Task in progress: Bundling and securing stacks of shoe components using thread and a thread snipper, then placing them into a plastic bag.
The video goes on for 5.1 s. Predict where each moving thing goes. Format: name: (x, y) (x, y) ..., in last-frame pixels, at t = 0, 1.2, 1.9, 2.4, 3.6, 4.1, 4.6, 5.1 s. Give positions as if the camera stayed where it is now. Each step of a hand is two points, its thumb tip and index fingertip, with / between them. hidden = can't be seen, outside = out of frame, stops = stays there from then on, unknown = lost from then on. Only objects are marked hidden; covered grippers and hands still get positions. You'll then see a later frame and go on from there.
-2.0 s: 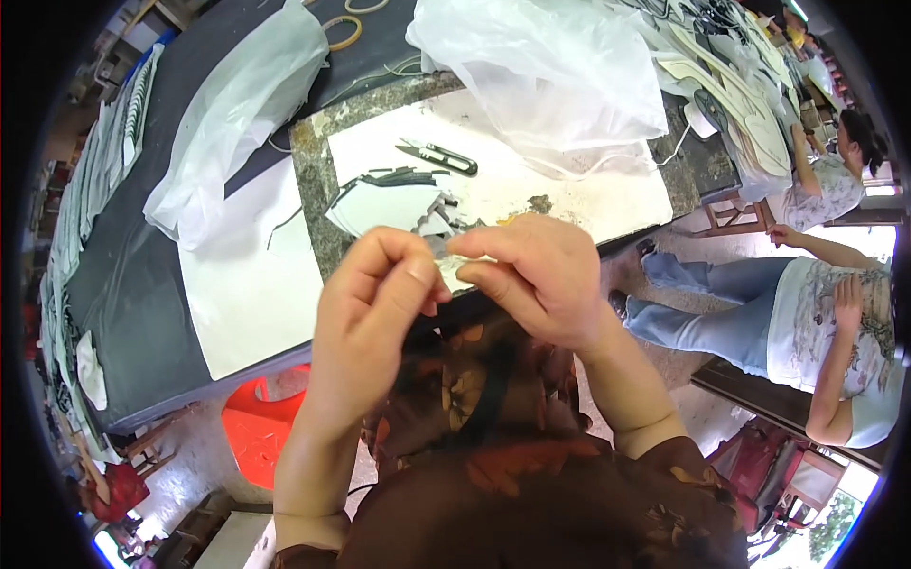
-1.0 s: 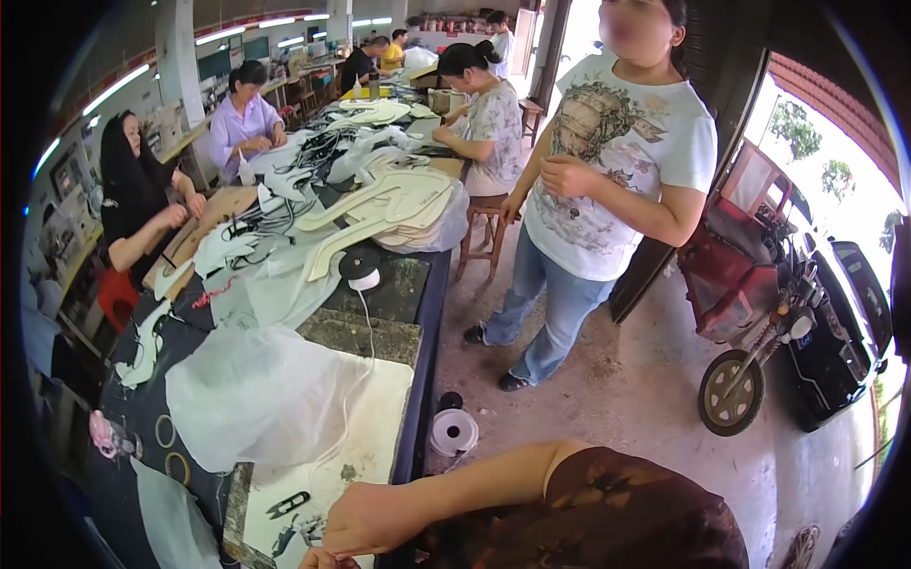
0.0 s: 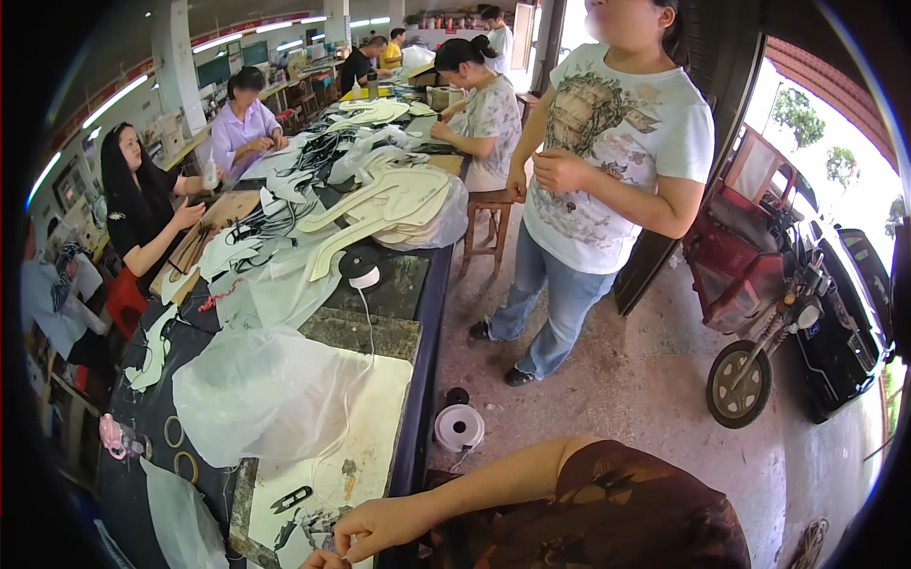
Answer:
short white string loop: hidden (370, 543) (359, 515) (357, 547) (359, 562) (363, 562) (360, 560) (366, 567)
left hand: (329, 554)/(339, 566) (308, 538)/(328, 529) (362, 522)/(375, 522) (345, 549)/(363, 552) (302, 557)/(344, 546) (366, 566)/(364, 561) outside (340, 567)/(347, 563)
right hand: (355, 557)/(352, 553) (316, 500)/(324, 516) (324, 460)/(320, 474) (372, 557)/(329, 539) (357, 552)/(359, 546) (365, 555)/(362, 546) (359, 550)/(355, 544) (369, 554)/(360, 556)

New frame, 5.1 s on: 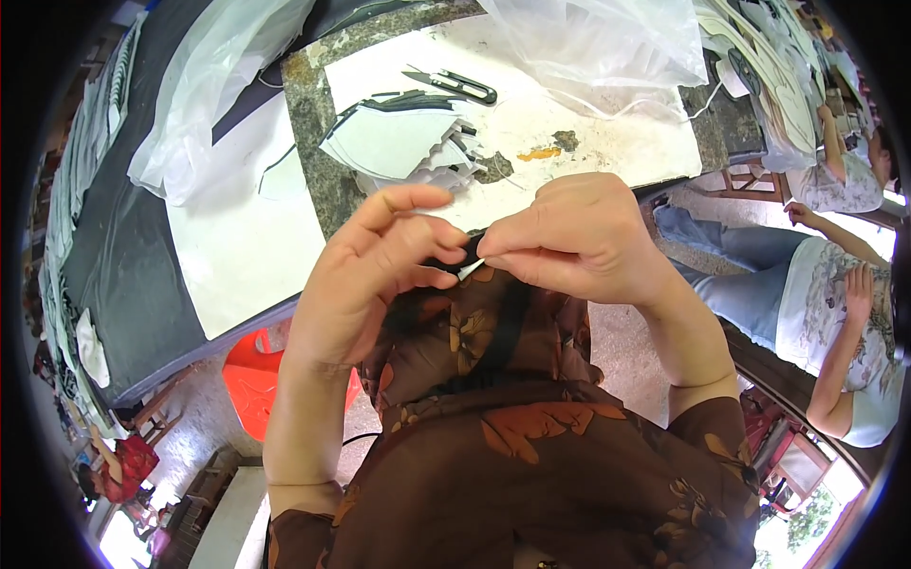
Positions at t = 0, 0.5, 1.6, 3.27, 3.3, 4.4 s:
short white string loop: (473, 266) (475, 262) (442, 251) (457, 217) (453, 215) (443, 229)
left hand: (442, 228)/(449, 228) (466, 262)/(479, 268) (437, 267)/(440, 266) (437, 229)/(441, 205) (437, 229)/(440, 206) (430, 223)/(439, 221)
right hand: (501, 257)/(493, 247) (504, 261)/(497, 249) (466, 264)/(456, 251) (462, 229)/(463, 213) stops

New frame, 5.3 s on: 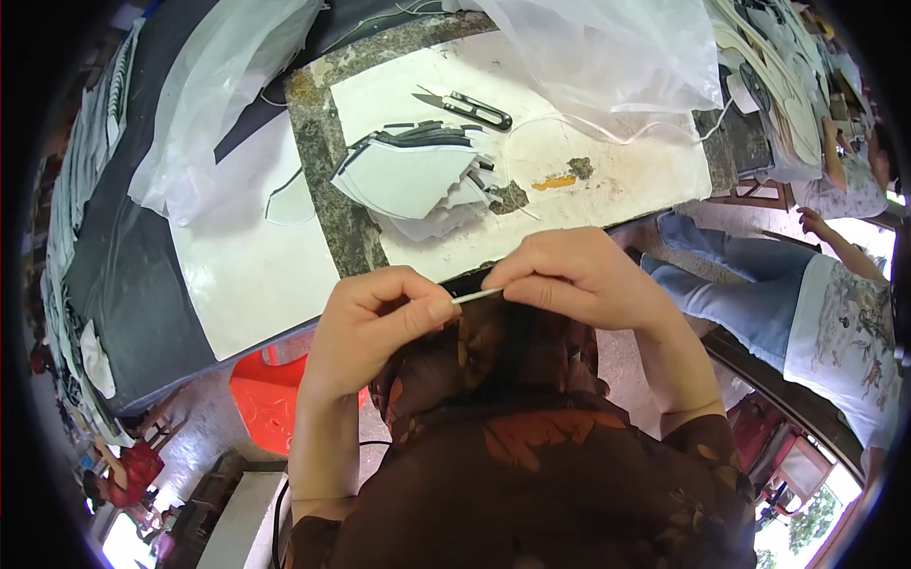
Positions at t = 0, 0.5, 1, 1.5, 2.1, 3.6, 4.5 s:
short white string loop: (477, 296) (469, 264) (512, 310) (470, 270) (487, 249) (400, 124) hidden
stack of white black-edged shoe pieces: (413, 178) (413, 178) (413, 178) (413, 178) (413, 178) (418, 180) (446, 175)
left hand: (441, 308)/(443, 314) (373, 288)/(378, 293) (475, 309)/(472, 285) (492, 300)/(497, 291) (473, 292)/(475, 281) (386, 239)/(399, 222) (438, 226)/(426, 196)
right hand: (510, 294)/(506, 289) (559, 232)/(558, 236) (514, 283)/(518, 292) (499, 304)/(466, 259) (486, 282)/(488, 279) (379, 155)/(408, 116) (429, 140)/(435, 124)

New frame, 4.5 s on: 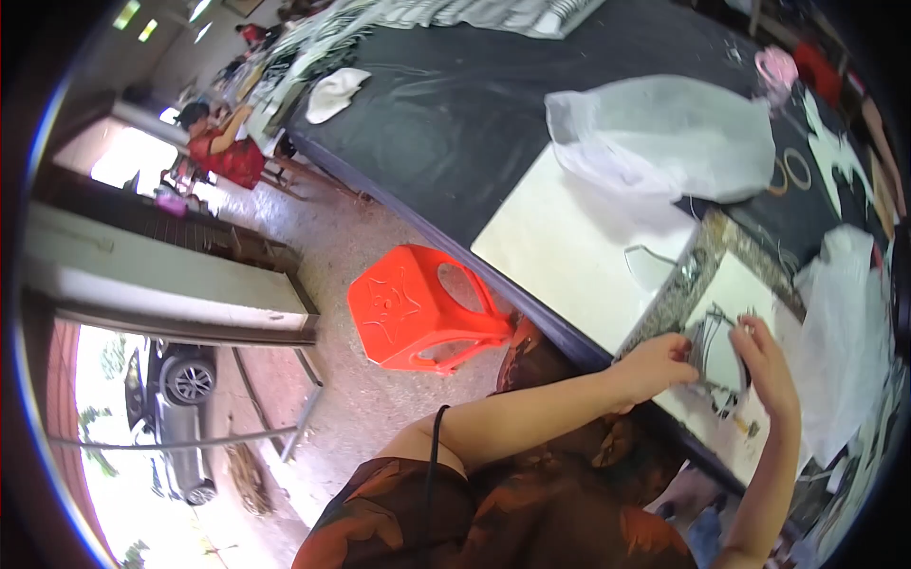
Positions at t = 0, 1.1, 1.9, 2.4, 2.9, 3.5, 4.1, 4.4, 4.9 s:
short white string loop: hidden hidden hidden hidden hidden (692, 345) (686, 343) (681, 365) (641, 363)
stack of white black-edged shoe pieces: (717, 356) (659, 374) (635, 390) (639, 390) (641, 375) (629, 373) (625, 363) (635, 345) (633, 359)
left hand: (697, 376)/(694, 350) (632, 402)/(619, 361) (633, 396)/(639, 374) (635, 398)/(642, 381) (642, 399)/(646, 358) (580, 392)/(614, 352) (607, 395)/(631, 313) (630, 397)/(631, 289) (634, 403)/(643, 309)
right hand: (735, 334)/(736, 324) (673, 365)/(692, 327) (646, 382)/(668, 349) (663, 396)/(671, 363) (664, 387)/(666, 353) (687, 351)/(679, 320) (686, 352)/(675, 315) (668, 400)/(689, 322) (641, 399)/(659, 332)

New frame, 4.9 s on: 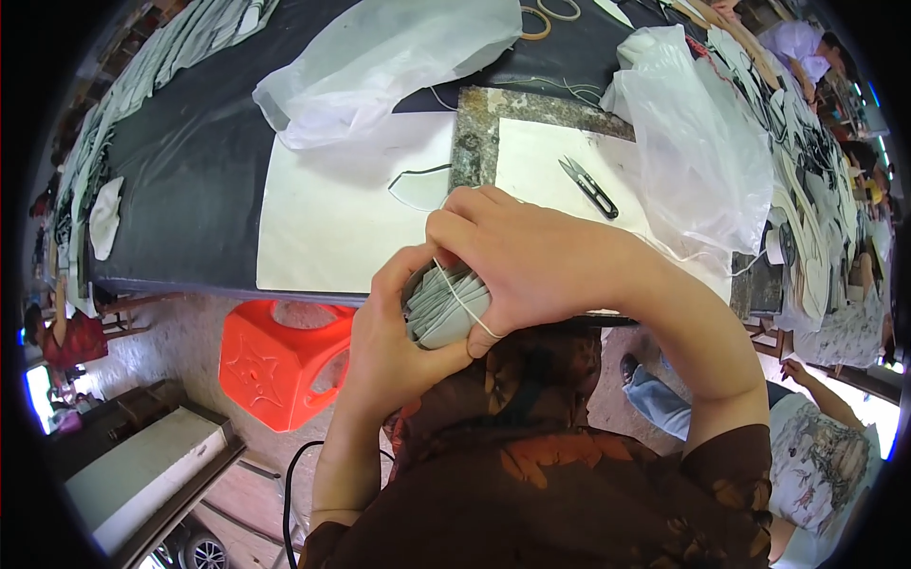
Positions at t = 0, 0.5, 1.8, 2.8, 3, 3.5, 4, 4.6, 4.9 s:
short white string loop: (461, 299) (424, 251) (400, 273) (492, 252) (516, 241) (488, 244) (430, 157) (531, 37) (558, 11)
stack of white black-edged shoe pieces: (446, 303) (445, 281) (399, 232) (511, 186) (529, 181) (488, 258) (426, 200) (615, 122) (566, 32)
translucent white plastic bag: (384, 64) (384, 64) (384, 64) (384, 64) (384, 64) (385, 68) (424, 61) (441, 47) (413, 56)
left hand: (485, 341)/(427, 244) (463, 334)/(410, 285) (418, 269)/(365, 224) (528, 258)/(481, 132) (553, 276)/(504, 124) (254, 100)/(255, 68) outside outside outside
right hand: (488, 334)/(460, 257) (495, 266)/(437, 192) (490, 284)/(469, 265) (518, 263)/(535, 147) (546, 221)/(536, 137) (568, 259)/(447, 187) (536, 229)/(357, 140) (545, 9)/(532, 15) (618, 4)/(537, 4)

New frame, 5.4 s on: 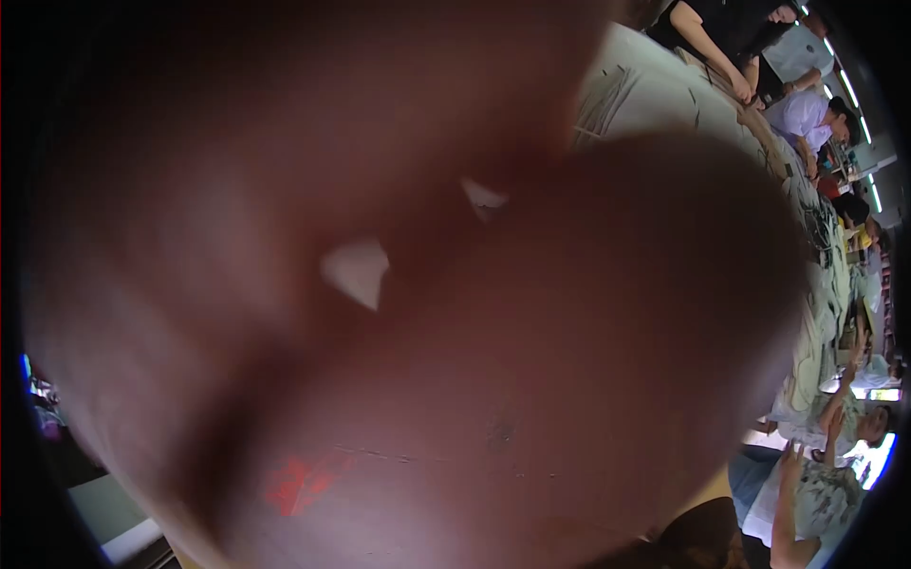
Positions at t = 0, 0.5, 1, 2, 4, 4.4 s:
short white string loop: (592, 148) (568, 97) (482, 126) (511, 198) hidden hidden
stack of white black-edged shoe pieces: (596, 186) (571, 144) (496, 146) (521, 201) hidden hidden
translucent white plastic bag: (449, 231) (444, 202) (411, 205) (410, 228) (389, 165) (479, 174)
left hand: (528, 146)/(523, 117) (390, 260)/(391, 256) (372, 187)/(389, 143) (378, 216)/(387, 149) (229, 105)/(235, 80) (260, 201)/(283, 165)
right hand: (698, 130)/(626, 119) (658, 99)/(592, 76) (550, 85)/(488, 91) (577, 152)/(518, 153) (351, 160)/(356, 149) (429, 261)/(433, 220)

